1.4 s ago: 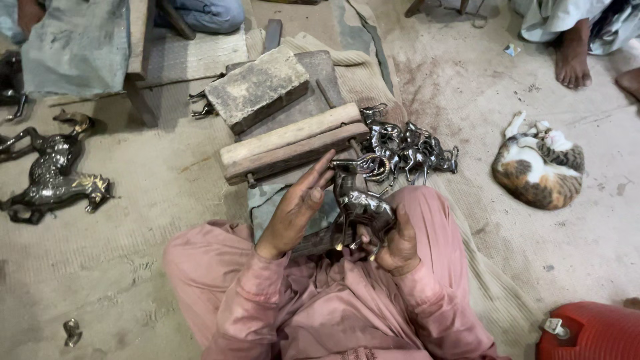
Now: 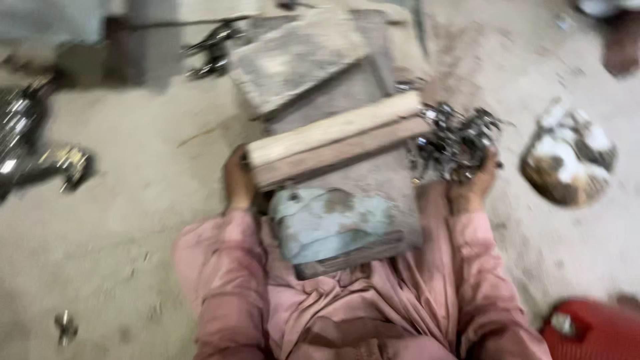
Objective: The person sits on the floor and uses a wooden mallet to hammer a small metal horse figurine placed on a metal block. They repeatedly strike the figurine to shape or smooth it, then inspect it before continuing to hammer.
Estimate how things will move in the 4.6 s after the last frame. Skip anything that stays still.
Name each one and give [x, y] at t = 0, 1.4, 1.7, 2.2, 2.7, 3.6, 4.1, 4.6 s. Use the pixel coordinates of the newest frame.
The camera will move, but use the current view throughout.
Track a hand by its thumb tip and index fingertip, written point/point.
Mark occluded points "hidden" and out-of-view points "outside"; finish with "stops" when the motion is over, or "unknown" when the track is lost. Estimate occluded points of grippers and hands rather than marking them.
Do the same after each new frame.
wooden clamp with two bolts: [338, 141] [338, 141] [338, 141] [338, 141] [338, 141] [354, 133] [345, 116] [139, 244]
small dark metal chisel: hidden [481, 164] [482, 178] [467, 204] [468, 204] [479, 200] stops
left hand: [247, 152]/[255, 135] [258, 144]/[263, 136] [267, 145]/[265, 130] [271, 143]/[269, 124] [256, 140]/[260, 119] [359, 170]/[358, 120] [345, 180]/[310, 122] [177, 216]/[131, 190]
right hand: [500, 133]/[480, 126] [471, 142]/[480, 138] [467, 169]/[472, 162] [451, 192]/[460, 195] [454, 191]/[460, 189] [470, 188]/[475, 184] [474, 183]/[479, 180] [471, 189]/[471, 185]

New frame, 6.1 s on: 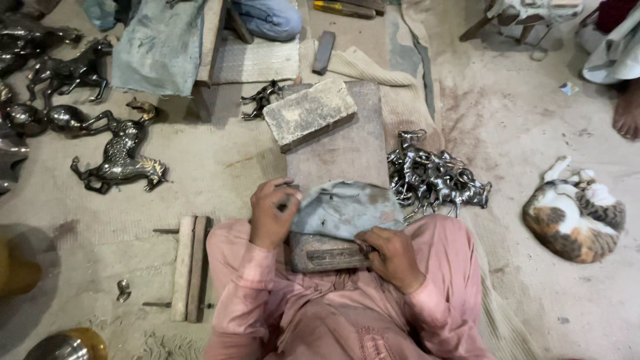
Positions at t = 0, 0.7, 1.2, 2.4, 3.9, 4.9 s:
small dark metal chisel: [366, 246] hidden hidden [396, 231] [438, 238] [422, 230]
left hand: [298, 200]/[296, 196] [306, 201]/[302, 198] [310, 238]/[298, 234] [208, 248]/[173, 239] [318, 155]/[282, 118] [283, 156]/[280, 150]
right hand: [372, 247]/[358, 238] [414, 200]/[416, 206] [363, 125]/[368, 112] [390, 230]/[387, 213] [420, 220]/[422, 227] [410, 220]/[412, 215]

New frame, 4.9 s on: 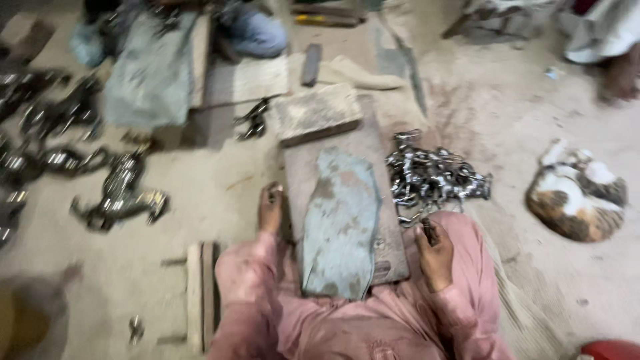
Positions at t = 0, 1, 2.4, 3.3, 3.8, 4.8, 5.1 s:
small metal horned animal figurine: [450, 188] [450, 188] [450, 188] [355, 262] [344, 282] [343, 290] [342, 293]
small dark metal chisel: [430, 232] [155, 241] [243, 233] [321, 260] [320, 267] [323, 233] [332, 233]
flat wooden mallet stick: hidden hidden hidden [491, 288] [491, 288] [490, 269] [503, 247]
left hand: [282, 174]/[278, 168] [185, 220]/[163, 215] [250, 227]/[257, 225] [335, 258]/[331, 252] [335, 271]/[320, 257] [344, 245]/[334, 229] [350, 243]/[338, 222]
right hand: [417, 223]/[418, 217] [428, 235]/[431, 218] [470, 193]/[490, 177] [357, 272]/[363, 250] [346, 312]/[349, 276] [488, 270]/[495, 271] [489, 258]/[508, 249]

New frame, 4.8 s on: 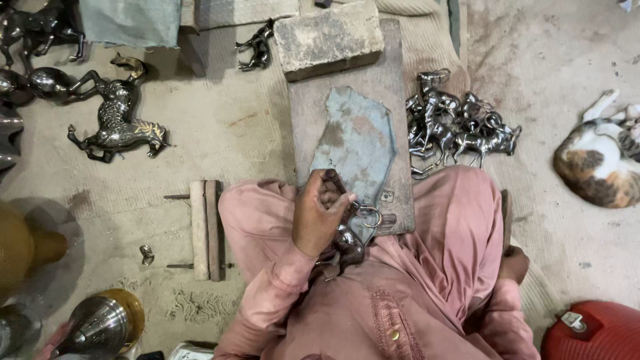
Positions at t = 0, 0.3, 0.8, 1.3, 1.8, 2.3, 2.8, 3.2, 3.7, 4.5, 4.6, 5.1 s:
small dark metal chisel: [331, 182] [341, 182] [351, 166] [348, 156] [348, 159] [342, 161] [338, 158] [336, 161] [323, 170] [322, 174] stops
flat wooden mallet stick: [505, 230] [527, 209] [435, 158] [402, 139] [393, 139] [383, 136] [382, 128] [382, 131] [364, 123] [350, 129] [357, 132] [352, 138]
left hand: [353, 195]/[343, 178] [359, 195]/[349, 171] [359, 187]/[348, 160] [355, 177]/[352, 158] [357, 176]/[353, 165] [353, 176]/[346, 166] [352, 171]/[347, 163] [350, 173]/[345, 163] [344, 176]/[334, 172] [344, 177]/[334, 178] [344, 178]/[338, 180] [346, 181]/[338, 187]
right hand: [501, 229]/[507, 230] [505, 218]/[528, 210] [457, 192]/[457, 148] [440, 161]/[419, 125] [432, 153]/[412, 124] [419, 139]/[396, 122] [408, 128]/[379, 111] [394, 129]/[377, 113] [367, 124]/[348, 119] [357, 125]/[337, 124] [354, 132]/[337, 129] [350, 141]/[337, 136]

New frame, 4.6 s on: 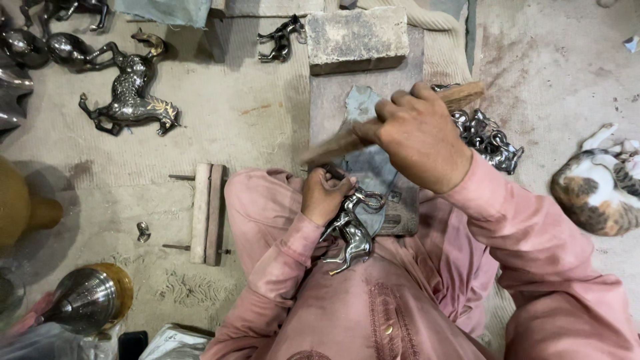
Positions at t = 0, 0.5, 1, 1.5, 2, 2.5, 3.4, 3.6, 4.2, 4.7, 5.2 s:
small dark metal chisel: [336, 173] [335, 174] [331, 171] [341, 168] [339, 165] [339, 168] [345, 164] [348, 162] [361, 161] [370, 157] [370, 157]
flat wooden mallet stick: [394, 124] [391, 129] [412, 138] [433, 144] [414, 120] [404, 115] [408, 109] [415, 110] [430, 124] [442, 126] [442, 133]
left hand: [356, 176]/[349, 178] [357, 180]/[348, 184] [353, 177]/[341, 174] [360, 179]/[346, 167] [357, 176]/[345, 168] [357, 177]/[345, 176] [359, 177]/[350, 172] [363, 176]/[354, 170] [372, 177]/[366, 169] [380, 179]/[373, 169] [381, 180]/[376, 168]
right hand: [377, 130]/[360, 126] [373, 138]/[360, 132] [405, 139]/[390, 131] [435, 144]/[412, 135] [420, 127]/[393, 110] [390, 120]/[373, 112] [389, 117]/[384, 109] [397, 117]/[391, 104] [435, 124]/[415, 110] [455, 142]/[439, 124] [458, 145]/[440, 116]

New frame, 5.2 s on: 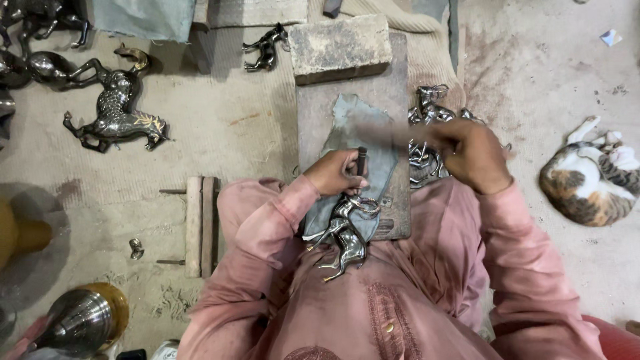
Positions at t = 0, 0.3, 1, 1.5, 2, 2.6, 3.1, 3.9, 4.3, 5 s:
small dark metal chisel: [361, 163] [334, 159] [338, 164] [335, 166] [339, 159] [341, 164] [341, 163] [343, 166] [345, 168] [344, 171]
flat wooden mallet stick: [430, 136] [422, 144] [408, 135] [406, 127] [404, 110] [414, 127] [410, 122] [414, 120] [424, 126] [420, 132]
left hand: [373, 185]/[367, 174] [351, 176]/[340, 158] [351, 177]/[339, 164] [352, 177]/[339, 168] [352, 178]/[346, 164] [354, 179]/[350, 163] [355, 180]/[347, 166] [357, 182]/[348, 170] [358, 183]/[348, 173] [358, 186]/[347, 180]
right hand: [446, 147]/[427, 119] [442, 163]/[427, 132] [418, 138]/[395, 122] [405, 130]/[384, 114] [405, 119]/[392, 109] [412, 129]/[392, 112] [415, 122]/[395, 112] [413, 125]/[400, 118] [418, 125]/[406, 117] [426, 124]/[403, 121]

